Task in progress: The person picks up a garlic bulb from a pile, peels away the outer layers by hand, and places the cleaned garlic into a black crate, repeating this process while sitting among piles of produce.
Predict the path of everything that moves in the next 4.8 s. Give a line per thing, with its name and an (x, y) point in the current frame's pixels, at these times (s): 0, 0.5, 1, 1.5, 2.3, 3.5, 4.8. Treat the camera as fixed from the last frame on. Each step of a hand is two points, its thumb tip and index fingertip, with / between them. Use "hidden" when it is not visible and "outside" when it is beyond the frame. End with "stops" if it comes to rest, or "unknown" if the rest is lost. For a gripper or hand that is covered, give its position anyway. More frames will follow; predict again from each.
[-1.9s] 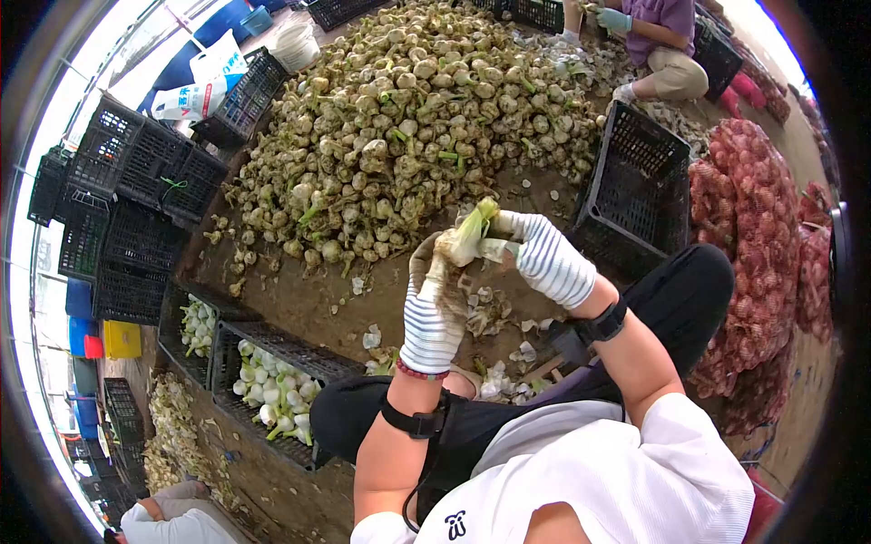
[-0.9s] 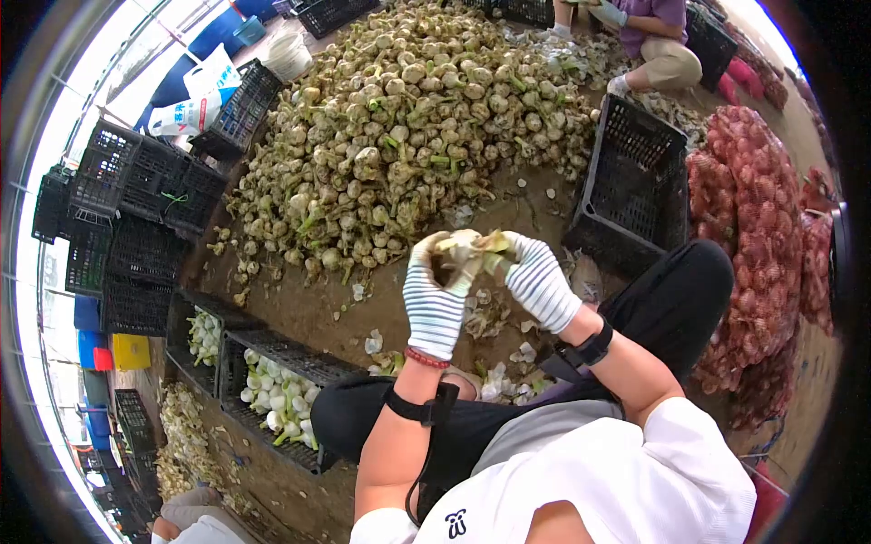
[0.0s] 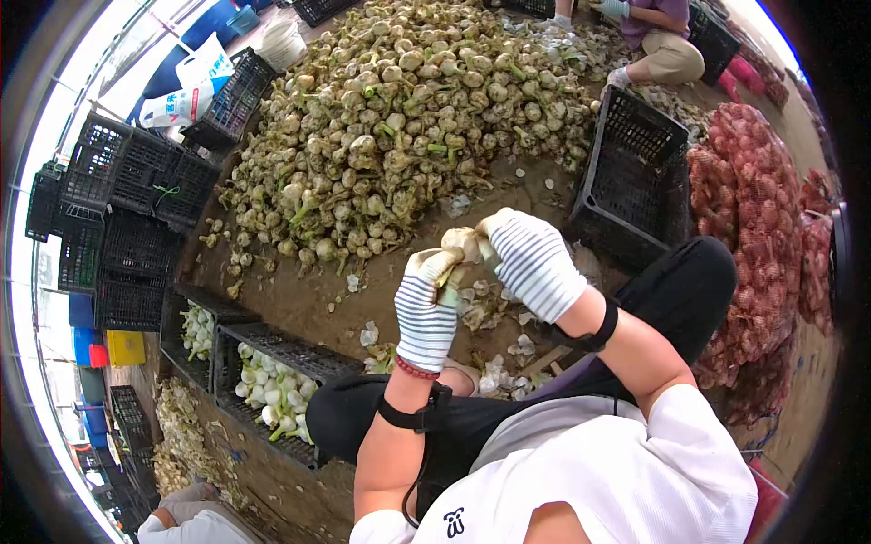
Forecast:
garlic bulb: (461, 246) (423, 274) (163, 338) hidden hidden hidden hidden
garlic bulb: (362, 147) (362, 147) (362, 147) (345, 136) (441, 212) (454, 227) (450, 255)
left hand: (460, 269)/(459, 253) (406, 287)/(399, 277) (154, 352)/(161, 342) (354, 249)/(356, 242) (462, 241)/(416, 194) (467, 246)/(423, 214) (417, 236)/(428, 217)
right hand: (492, 243)/(490, 234) (471, 264)/(465, 247) (445, 275)/(445, 273) (366, 147)/(351, 146) (477, 195)/(452, 178) (478, 218)/(460, 201) (518, 242)/(516, 215)

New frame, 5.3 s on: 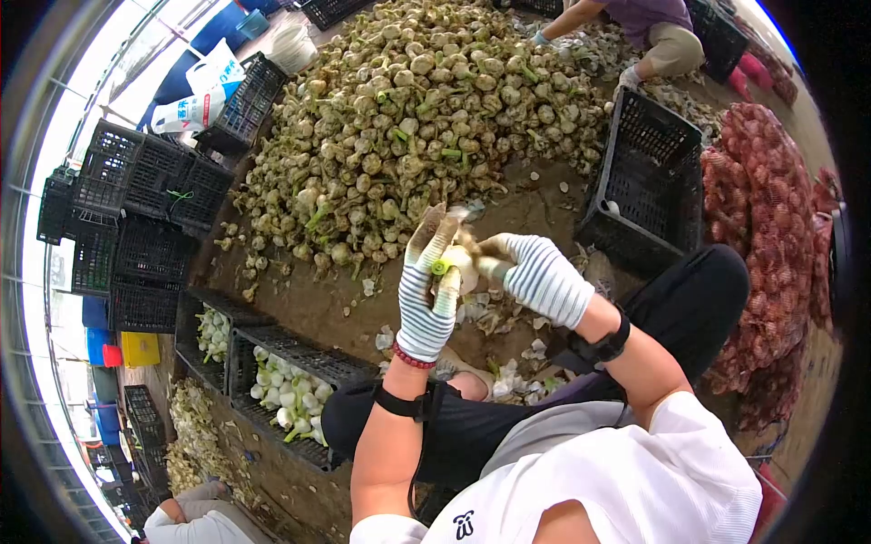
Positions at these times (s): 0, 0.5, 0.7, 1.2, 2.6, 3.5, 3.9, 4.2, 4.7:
garlic bulb: (459, 268) (449, 285) (432, 291) (423, 267) (457, 269) (451, 268) (427, 279) (414, 281) (410, 293)
left hand: (454, 266)/(450, 223) (436, 261)/(419, 240) (410, 272)/(409, 247) (442, 287)/(402, 239) (422, 254)/(433, 243) (458, 284)/(445, 270) (414, 304)/(405, 296) (409, 298)/(398, 291) (393, 317)/(377, 314)
right hand: (482, 264)/(480, 255) (475, 291)/(470, 278) (499, 262)/(497, 257) (434, 271)/(432, 238) (485, 259)/(471, 261) (479, 268)/(478, 254) (478, 239)/(479, 231) (436, 297)/(430, 270) (509, 248)/(506, 240)

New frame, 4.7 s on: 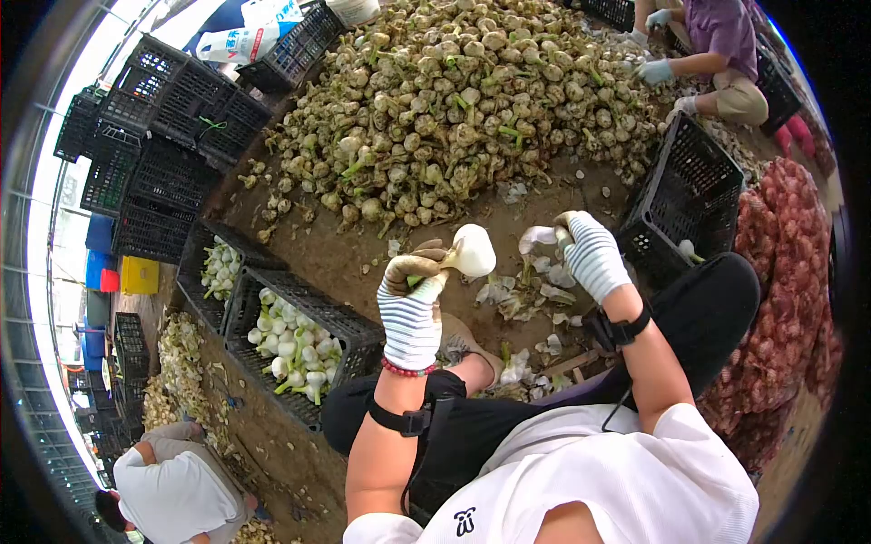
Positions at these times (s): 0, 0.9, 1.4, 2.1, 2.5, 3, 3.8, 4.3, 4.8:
garlic bulb: hidden (463, 134) (489, 194) (522, 210) (527, 220) (523, 223) (537, 229) (388, 255) hidden
garlic bulb: hidden hidden hidden hidden hidden hidden hidden (543, 244) (525, 234)
left hand: (446, 275)/(431, 267) (433, 212)/(429, 200) (499, 205)/(466, 172) (553, 240)/(499, 178) (490, 203)/(532, 208) (486, 198)/(486, 201) (530, 249)/(535, 225) (360, 281)/(362, 272) (421, 239)/(419, 226)
right hand: (562, 233)/(559, 224) (459, 140)/(476, 135) (545, 176)/(532, 161) (553, 204)/(538, 193) (568, 220)/(549, 218) (580, 225)/(566, 217) (566, 230)/(564, 219) (559, 300)/(559, 299) (530, 241)/(529, 230)

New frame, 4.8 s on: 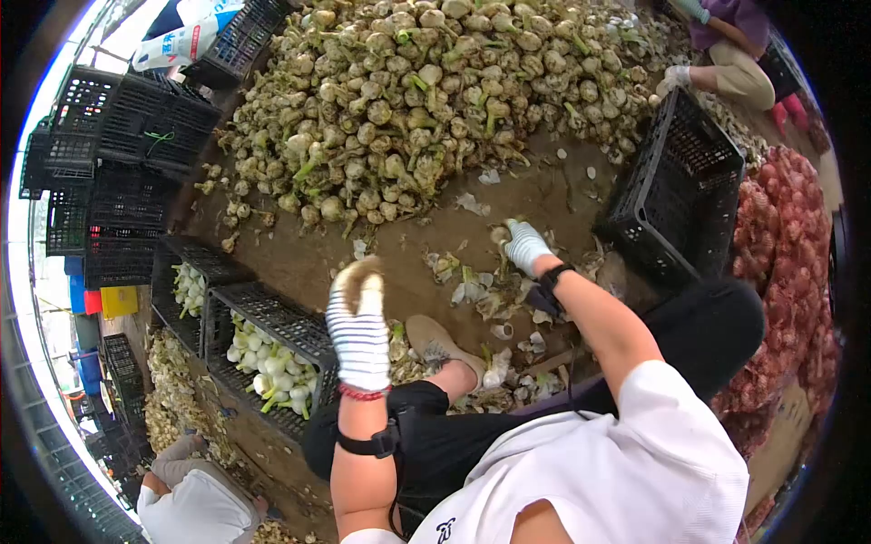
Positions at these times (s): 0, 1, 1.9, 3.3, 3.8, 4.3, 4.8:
garlic bulb: (501, 237) (478, 318) (496, 352) (243, 306) hidden hidden hidden
garlic bulb: hidden hidden hidden hidden (416, 119) (422, 223) (483, 261)
left hand: (375, 279)/(371, 261) (487, 307)/(450, 260) (458, 317)/(453, 293) (241, 321)/(238, 317) (358, 250)/(351, 231) (448, 243)/(404, 198) (500, 284)/(458, 233)
right hand: (507, 238)/(506, 225) (504, 271)/(483, 248) (556, 260)/(558, 240) (499, 251)/(493, 244) (427, 146)/(415, 137) (454, 229)/(434, 201) (498, 244)/(485, 223)

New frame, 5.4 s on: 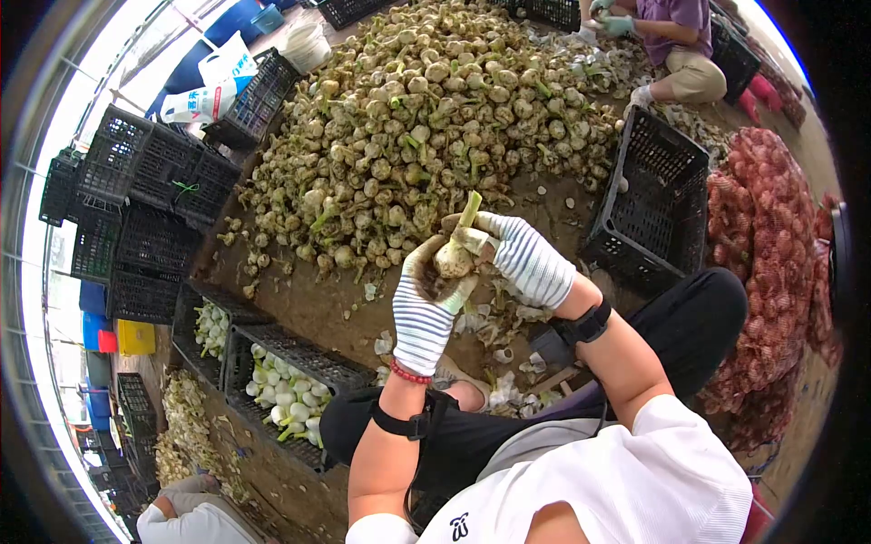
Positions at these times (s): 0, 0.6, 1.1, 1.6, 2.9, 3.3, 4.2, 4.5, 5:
garlic bulb: (453, 258) (448, 275) (466, 294) (456, 277) (453, 280) (448, 280) (198, 320) hidden hidden
left hand: (471, 275)/(438, 238) (413, 254)/(441, 253) (453, 299)/(450, 292) (458, 299)/(449, 289) (441, 295)/(435, 290) (446, 300)/(444, 295) (218, 336)/(218, 338) (342, 282)/(344, 268) (384, 258)/(384, 249)
right hand: (461, 238)/(452, 232) (481, 279)/(463, 279) (521, 250)/(516, 251) (481, 275)/(479, 266) (467, 286)/(473, 275) (471, 289)/(467, 274) (455, 290)/(447, 281) (474, 275)/(472, 263) (421, 221)/(420, 213)

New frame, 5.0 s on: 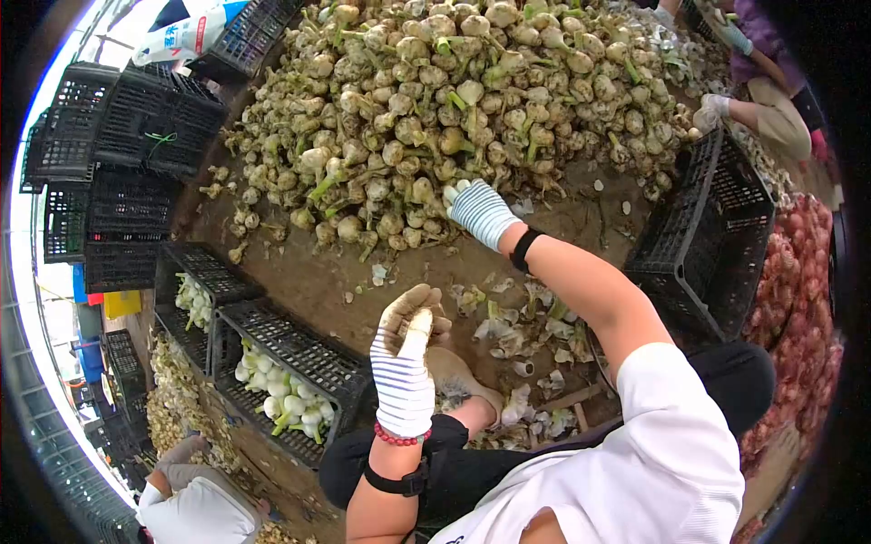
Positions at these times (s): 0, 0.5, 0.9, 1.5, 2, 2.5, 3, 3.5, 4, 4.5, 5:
garlic bulb: (453, 200) (488, 339) (534, 387) (539, 373) (542, 387) (562, 376) (573, 388) (577, 396) (602, 386) (610, 376) (597, 363)
left hand: (422, 312)/(421, 291) (513, 359)/(467, 298) (559, 414)/(516, 350) (495, 338)/(496, 308) (512, 388)/(511, 372) (529, 400)/(533, 390) (539, 399)/(539, 381) (574, 401)/(579, 395) (594, 394)/(603, 377) (602, 391)/(595, 353) (564, 336)/(574, 312)
right hand: (456, 209)/(455, 196) (562, 331)/(508, 299) (568, 381)/(546, 348) (574, 422)/(554, 405) (625, 333)/(610, 324) (595, 380)/(596, 359) (576, 418)/(584, 357) (611, 397)/(591, 350) (633, 382)/(611, 352) (667, 373)/(642, 345) (636, 376)/(624, 362)

